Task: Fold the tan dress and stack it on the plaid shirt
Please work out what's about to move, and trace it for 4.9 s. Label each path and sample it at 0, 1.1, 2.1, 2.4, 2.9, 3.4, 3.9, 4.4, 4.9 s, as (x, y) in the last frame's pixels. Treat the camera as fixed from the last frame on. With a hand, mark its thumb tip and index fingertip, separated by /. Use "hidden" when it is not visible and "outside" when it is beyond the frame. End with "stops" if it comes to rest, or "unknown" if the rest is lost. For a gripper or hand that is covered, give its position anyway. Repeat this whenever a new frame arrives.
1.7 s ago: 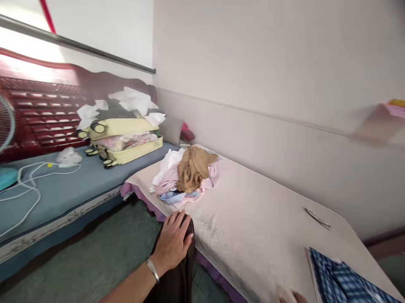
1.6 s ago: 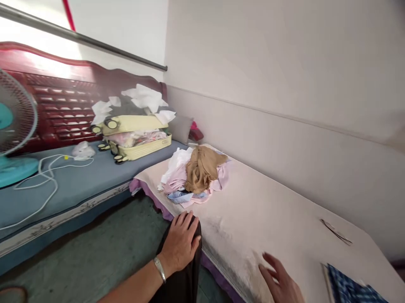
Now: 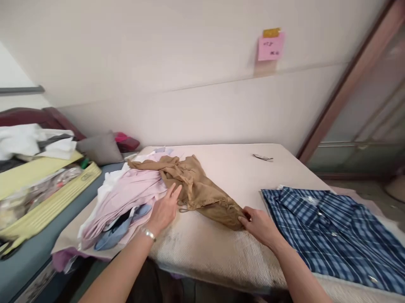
tan dress: (197, 187) hidden (193, 175) (198, 182) (204, 187) (204, 191) (202, 181) (206, 193) (204, 194)
left hand: (171, 203)/(181, 188) (74, 220)/(89, 213) (167, 193)/(168, 199) (172, 207)/(173, 208) (177, 220)/(169, 227) (189, 241)/(206, 232) (197, 197)/(196, 205) (202, 209)/(197, 220) (163, 193)/(158, 192)
right hand: (243, 217)/(245, 219) (280, 201)/(268, 200) (258, 199)/(258, 207) (266, 212)/(261, 215) (288, 228)/(282, 232) (251, 240)/(240, 234) (247, 201)/(244, 202) (252, 213)/(251, 220) (238, 223)/(241, 228)

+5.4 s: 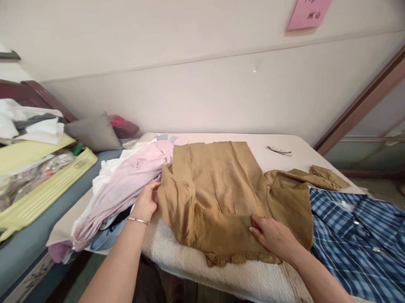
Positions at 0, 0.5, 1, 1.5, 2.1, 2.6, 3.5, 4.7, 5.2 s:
left hand: (163, 183)/(162, 183) (166, 183)/(164, 184) (163, 173)/(161, 177) (163, 172)/(160, 177) (164, 176)/(164, 178) (170, 177)/(168, 176) (154, 174)/(154, 173) (175, 228)/(172, 221) (170, 231)/(168, 225)
right hand: (253, 227)/(257, 231) (252, 226)/(257, 232) (251, 223)/(257, 230) (250, 222)/(257, 230) (250, 222)/(256, 230) (250, 222)/(256, 230) (250, 222)/(257, 230) (249, 221)/(255, 228) (247, 216)/(252, 224)

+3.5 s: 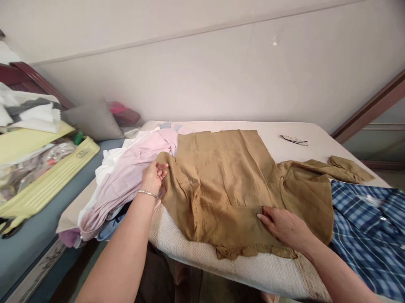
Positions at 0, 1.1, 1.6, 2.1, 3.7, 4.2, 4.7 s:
tan dress: (228, 189) (228, 187) (229, 189) (227, 191) (237, 184) (235, 186) (237, 189)
left hand: (159, 164)/(159, 163) (182, 219)/(179, 212) (177, 222)/(174, 216) unknown
right hand: (261, 213)/(268, 222) (260, 213)/(266, 220) (258, 208)/(264, 216) (213, 161)/(213, 162) (211, 152)/(213, 154) (274, 183)/(281, 196) (282, 168)/(287, 172)

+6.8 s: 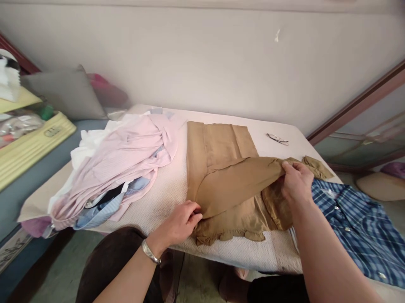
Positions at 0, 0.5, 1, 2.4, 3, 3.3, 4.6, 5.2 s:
tan dress: (227, 181) (222, 181) (227, 180) (224, 176) (223, 172) (224, 172) (223, 175) (229, 177)
left hand: (201, 214)/(202, 213) (193, 212)/(197, 215) (191, 213)/(190, 196) (195, 220)/(200, 213) (195, 219)/(201, 213) (195, 224)/(199, 216) unknown
right hand: (282, 161)/(284, 164) (253, 127)/(255, 127) (202, 138)/(202, 138) (201, 136)/(202, 136) (193, 133)/(195, 133) (191, 139)/(197, 134) (184, 128)/(189, 124) (217, 202)/(214, 202)

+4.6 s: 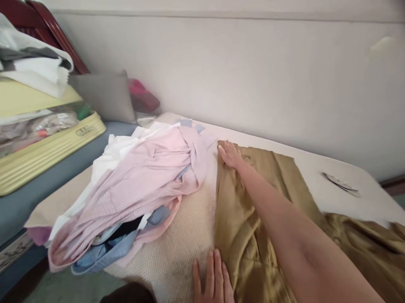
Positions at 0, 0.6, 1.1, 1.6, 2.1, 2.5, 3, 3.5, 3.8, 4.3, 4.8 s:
tan dress: (266, 226) (297, 252) (292, 250) (282, 245) (277, 240) (279, 237) (283, 243) (288, 247) (290, 246) (283, 249) (292, 249)
right hand: (220, 151)/(223, 146) (276, 295)/(267, 288) (257, 254)/(254, 262) (250, 235)/(248, 246) (251, 232)/(250, 243) (255, 245)/(257, 244) (220, 274)/(226, 238) (231, 296)/(229, 259) outside outside/(269, 297) outside

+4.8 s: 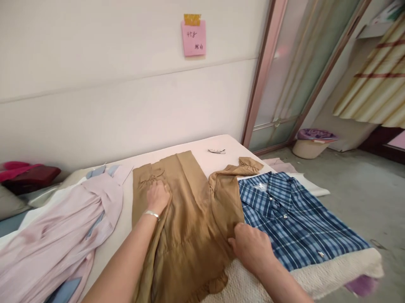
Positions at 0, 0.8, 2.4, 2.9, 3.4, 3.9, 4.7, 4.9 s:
tan dress: (184, 223) (188, 220) (171, 228) (168, 222) (166, 215) (167, 229) (164, 233) (164, 235)
right hand: (241, 236)/(240, 238) (241, 223)/(242, 223) (196, 262)/(193, 261) (196, 263)/(189, 254) (195, 265)/(190, 263) (197, 269)/(191, 256) (211, 283)/(191, 252) (211, 284)/(192, 254)

